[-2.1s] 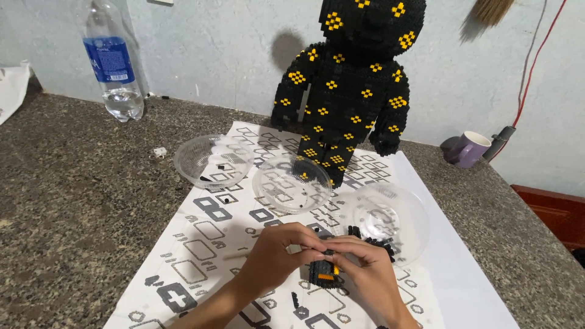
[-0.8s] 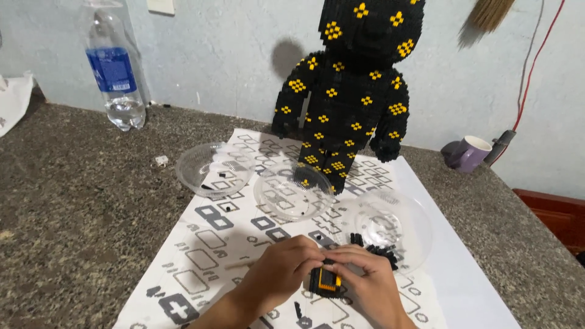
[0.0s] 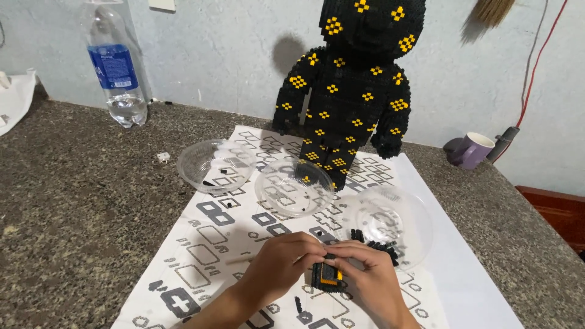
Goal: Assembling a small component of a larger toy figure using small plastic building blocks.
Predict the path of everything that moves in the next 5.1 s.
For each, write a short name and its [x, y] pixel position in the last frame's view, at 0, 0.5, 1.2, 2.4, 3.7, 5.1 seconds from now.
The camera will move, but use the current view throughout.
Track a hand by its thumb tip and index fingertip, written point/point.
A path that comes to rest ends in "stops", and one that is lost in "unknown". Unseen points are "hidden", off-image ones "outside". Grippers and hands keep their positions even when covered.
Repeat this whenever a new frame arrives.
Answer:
small white plastic hammer: [240, 260] [240, 260] [240, 260] [240, 260] [240, 260] [318, 241]
left hand: [319, 252]/[324, 255] [316, 253]/[323, 254] [310, 261]/[322, 254] [316, 258]/[320, 259] [296, 240]/[296, 237] [316, 240]/[302, 256]
right hand: [331, 260]/[323, 251] [330, 261]/[323, 253] [329, 262]/[323, 254] [332, 261]/[324, 256] [321, 267]/[317, 253] [322, 265]/[320, 243]

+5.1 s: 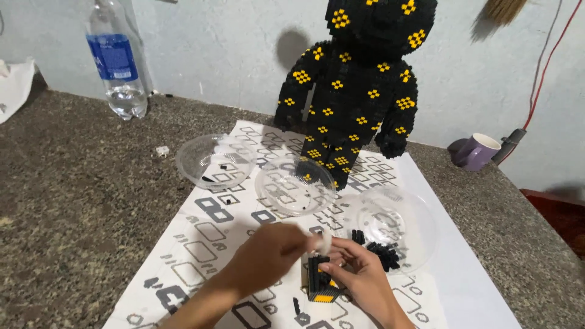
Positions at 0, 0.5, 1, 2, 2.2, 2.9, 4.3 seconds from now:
small black and yellow block assembly: [322, 280] [322, 281] [320, 283] [334, 267] [330, 266] [330, 269] [316, 247]
small white plastic hammer: [318, 243] [327, 241] [329, 251] [240, 248] stops
left hand: [316, 242]/[301, 257] [317, 244]/[318, 249] [318, 256]/[324, 252] [330, 270]/[334, 246] [336, 299]/[338, 245] [338, 290]/[331, 249] [302, 260]/[311, 224]
right hand: [321, 267]/[320, 244] [320, 265]/[318, 253] [320, 269]/[318, 245] [335, 256]/[330, 247] [333, 257]/[329, 247] [332, 260]/[323, 245] [326, 265]/[329, 242]

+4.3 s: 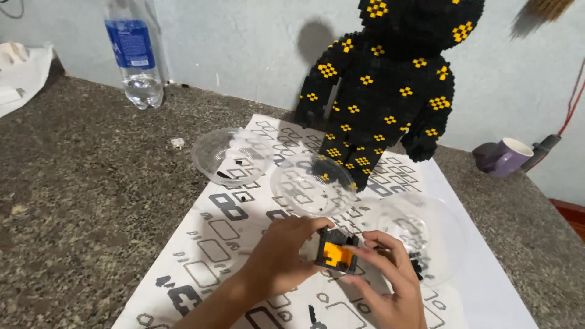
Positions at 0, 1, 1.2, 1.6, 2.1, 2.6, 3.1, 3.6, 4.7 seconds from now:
small black and yellow block assembly: [336, 251] [338, 248] [345, 257] [351, 264] [345, 238] [345, 240] [346, 240] [347, 241] [353, 255]
left hand: [320, 264]/[331, 227] [332, 267]/[335, 222] [334, 272]/[344, 229] [331, 276]/[346, 238] [337, 259]/[333, 209] [340, 259]/[337, 210] [340, 258]/[338, 209] [342, 260]/[339, 210] [344, 279]/[349, 240]
right hand: [346, 273]/[350, 247] [343, 274]/[343, 245] [343, 281]/[334, 256] [345, 283]/[338, 269] [347, 279]/[335, 260] [343, 279]/[340, 266] [355, 282]/[352, 272] [350, 269]/[345, 264] [356, 271]/[368, 238]

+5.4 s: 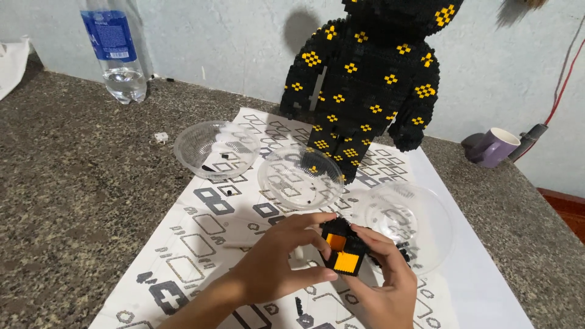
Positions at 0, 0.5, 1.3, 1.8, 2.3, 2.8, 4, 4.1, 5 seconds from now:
small black and yellow block assembly: [343, 247] [341, 239] [334, 250] [328, 263] [333, 247] [334, 248] [336, 247] [338, 246] [340, 251]
left hand: [333, 277]/[325, 260] [329, 261]/[322, 251] [331, 276]/[342, 221] [326, 271]/[342, 244] [326, 280]/[332, 223] [316, 231]/[319, 220] [325, 240]/[327, 229] [338, 274]/[335, 237] [319, 242]/[334, 230]
right hand: [339, 263]/[356, 238] [337, 266]/[338, 240] [326, 267]/[324, 237] [321, 278]/[319, 253] [327, 264]/[324, 247] [326, 272]/[322, 243] [315, 275]/[338, 242] [325, 270]/[350, 249] [334, 266]/[331, 241]

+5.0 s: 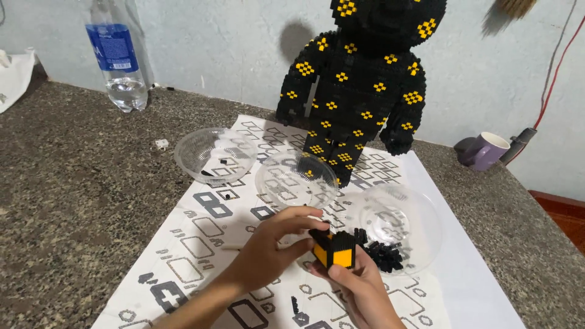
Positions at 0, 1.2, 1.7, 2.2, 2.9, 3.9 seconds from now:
small black and yellow block assembly: [334, 249] [333, 252] [335, 249] [338, 249] [335, 247] [326, 240]
left hand: [313, 240]/[327, 228] [325, 253]/[332, 235] [323, 260]/[329, 225] [323, 265]/[326, 225] [325, 255]/[324, 245] [308, 228]/[316, 212]
right hand: [328, 264]/[326, 241] [316, 272]/[347, 250] [317, 268]/[339, 244] [317, 267]/[339, 236] [315, 268]/[338, 237] [326, 261]/[328, 235]

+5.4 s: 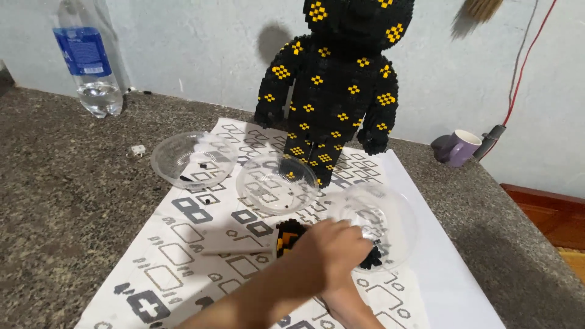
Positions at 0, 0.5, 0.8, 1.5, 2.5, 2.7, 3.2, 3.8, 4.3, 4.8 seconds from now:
small black and yellow block assembly: [289, 238] [284, 233] [281, 232] [279, 233] [298, 247] [296, 244] [301, 244] stops
left hand: [338, 252]/[346, 262] [338, 230]/[345, 242] [342, 226]/[344, 237] [336, 224]/[358, 228] [302, 225]/[302, 228] [285, 239]/[289, 238] [282, 248]/[291, 244] [283, 249]/[290, 246] [284, 248]/[290, 250] [289, 260]/[298, 240]
right hand: [292, 261]/[302, 235] [282, 277]/[288, 251] [277, 321]/[284, 307] [291, 222]/[301, 232] [293, 262]/[297, 231] [293, 259]/[299, 230] [297, 261]/[312, 234] [297, 263]/[309, 233] [296, 263]/[304, 234] [302, 254]/[307, 247]

